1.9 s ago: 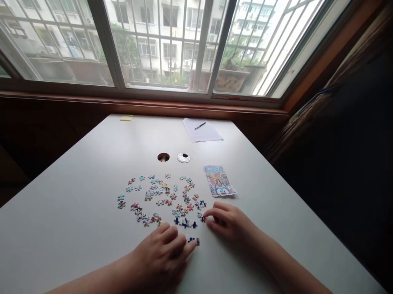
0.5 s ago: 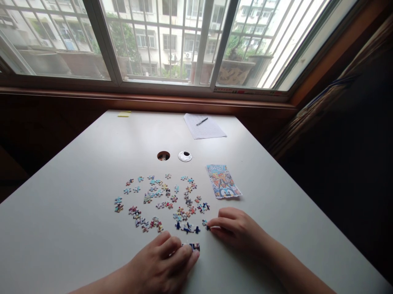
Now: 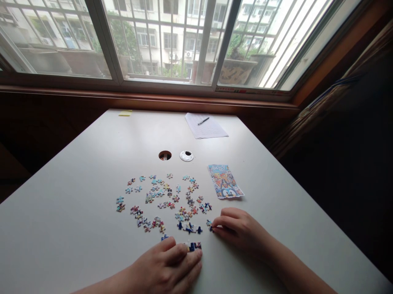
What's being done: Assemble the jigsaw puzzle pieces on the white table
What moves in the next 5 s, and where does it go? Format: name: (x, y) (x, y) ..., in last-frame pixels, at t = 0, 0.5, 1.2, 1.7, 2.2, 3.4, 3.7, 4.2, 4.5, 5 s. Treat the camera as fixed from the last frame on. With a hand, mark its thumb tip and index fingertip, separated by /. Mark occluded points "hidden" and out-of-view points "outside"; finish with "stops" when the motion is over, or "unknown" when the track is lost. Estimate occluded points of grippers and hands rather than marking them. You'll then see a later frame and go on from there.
dark blue and white joined puzzle pieces: (190, 229) (190, 229) (190, 229) (190, 229) (190, 229) (193, 227) (197, 228) (200, 227) (201, 226) hidden
assembled puzzle edge strip: (192, 247) (190, 244) (181, 246) stops
left hand: (190, 276)/(202, 263) (188, 272)/(200, 258) (188, 272)/(200, 259) (189, 271)/(199, 259) (189, 271)/(199, 260) (171, 231)/(180, 229) (170, 228)/(181, 222) (169, 226)/(181, 216) stops
right hand: (216, 228)/(214, 228) (217, 227)/(214, 228) (217, 227)/(215, 228) (217, 227)/(215, 228) (216, 227)/(215, 227) (210, 244)/(199, 234) (212, 243)/(202, 233) (214, 243)/(204, 232) (214, 240)/(204, 231) (196, 234)/(188, 222)

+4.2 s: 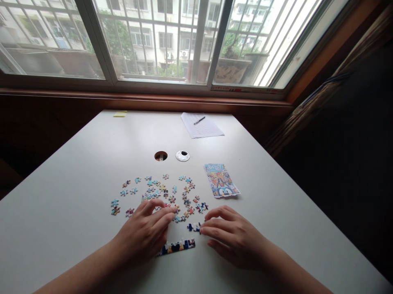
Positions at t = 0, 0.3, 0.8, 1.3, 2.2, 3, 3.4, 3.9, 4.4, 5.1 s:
orange puzzle piece: hidden (190, 211) hidden hidden (185, 209) (185, 208) (182, 209) stops
left hand: (165, 227)/(178, 217) (166, 228)/(181, 216) (167, 230)/(180, 217) (167, 227)/(176, 220) (168, 230)/(180, 215) (168, 231)/(180, 215) (168, 230)/(180, 213) (169, 230)/(179, 211) stops
right hand: (211, 242)/(201, 232) (210, 240)/(200, 231) (192, 234)/(184, 223) (191, 226)/(184, 217) (187, 212)/(185, 212) (185, 209)/(183, 209) (182, 209)/(181, 209) (180, 210)/(179, 212) (200, 193)/(195, 192) (223, 199)/(217, 198)

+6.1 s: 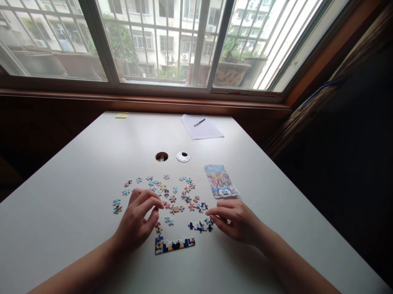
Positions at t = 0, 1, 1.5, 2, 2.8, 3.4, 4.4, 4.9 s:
left hand: (155, 206)/(162, 210) (155, 206)/(160, 211) (153, 206)/(159, 211) (153, 206)/(158, 212) (152, 204)/(157, 209) (151, 202)/(157, 208) (142, 197)/(148, 201) (142, 202)/(149, 206)
right hand: (214, 218)/(207, 216) (213, 217)/(208, 218) (213, 218)/(208, 219) (213, 217)/(208, 217) (215, 216)/(209, 217) (223, 206)/(216, 205) (230, 198)/(224, 193) (225, 200)/(218, 195)

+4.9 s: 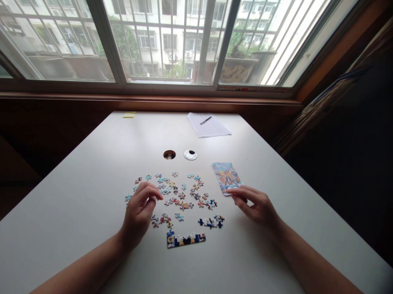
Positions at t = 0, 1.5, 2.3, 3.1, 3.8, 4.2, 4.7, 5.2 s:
left hand: (153, 198)/(160, 202) (149, 196)/(152, 209) (171, 195)/(177, 188) (175, 190)/(178, 184) (173, 189)/(177, 187) stops
right hand: (235, 197)/(227, 192) (223, 208)/(214, 203) (222, 210)/(215, 207) (221, 215)/(216, 215) stops

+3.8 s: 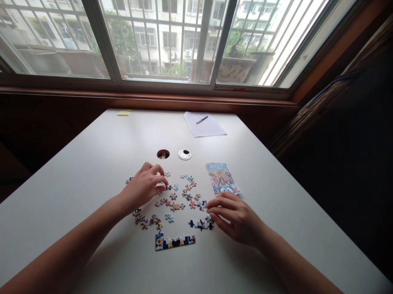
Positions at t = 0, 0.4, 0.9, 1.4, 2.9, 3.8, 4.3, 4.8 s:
dark multicolored puzzle piece: (168, 188) (169, 188) (169, 188) (170, 189) (184, 212) (175, 212) stops
left hand: (165, 189)/(169, 187) (166, 189)/(168, 187) (167, 188)/(168, 188) (167, 188)/(169, 188) (183, 209)/(183, 203) (161, 201)/(183, 212) (162, 200)/(182, 206) (163, 203)/(180, 212)
right hand: (213, 216)/(209, 215) (214, 216)/(209, 217) (213, 216)/(209, 217) (213, 217)/(209, 218) (193, 215)/(188, 214) (182, 212)/(181, 212) (186, 208)/(188, 212) (184, 213)/(185, 212)

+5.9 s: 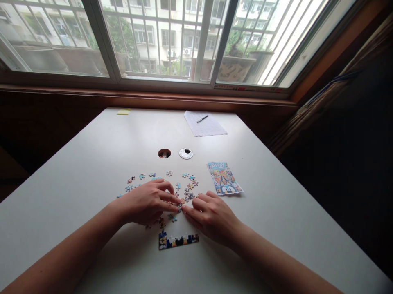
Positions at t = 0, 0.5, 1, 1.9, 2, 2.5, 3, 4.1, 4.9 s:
left hand: (165, 207)/(183, 213) (167, 208)/(183, 212) (169, 207)/(183, 211) (168, 205)/(180, 211) (168, 204)/(181, 210) (166, 202)/(181, 210) (165, 198)/(182, 202) (162, 188)/(168, 193) (154, 176)/(162, 176)
right hand: (189, 212)/(188, 210) (190, 211)/(186, 207) (189, 210)/(185, 206) (189, 213)/(186, 210) (189, 213)/(187, 211) (205, 191)/(199, 190) (201, 195)/(196, 193) (199, 197)/(195, 197) (210, 184)/(203, 185)

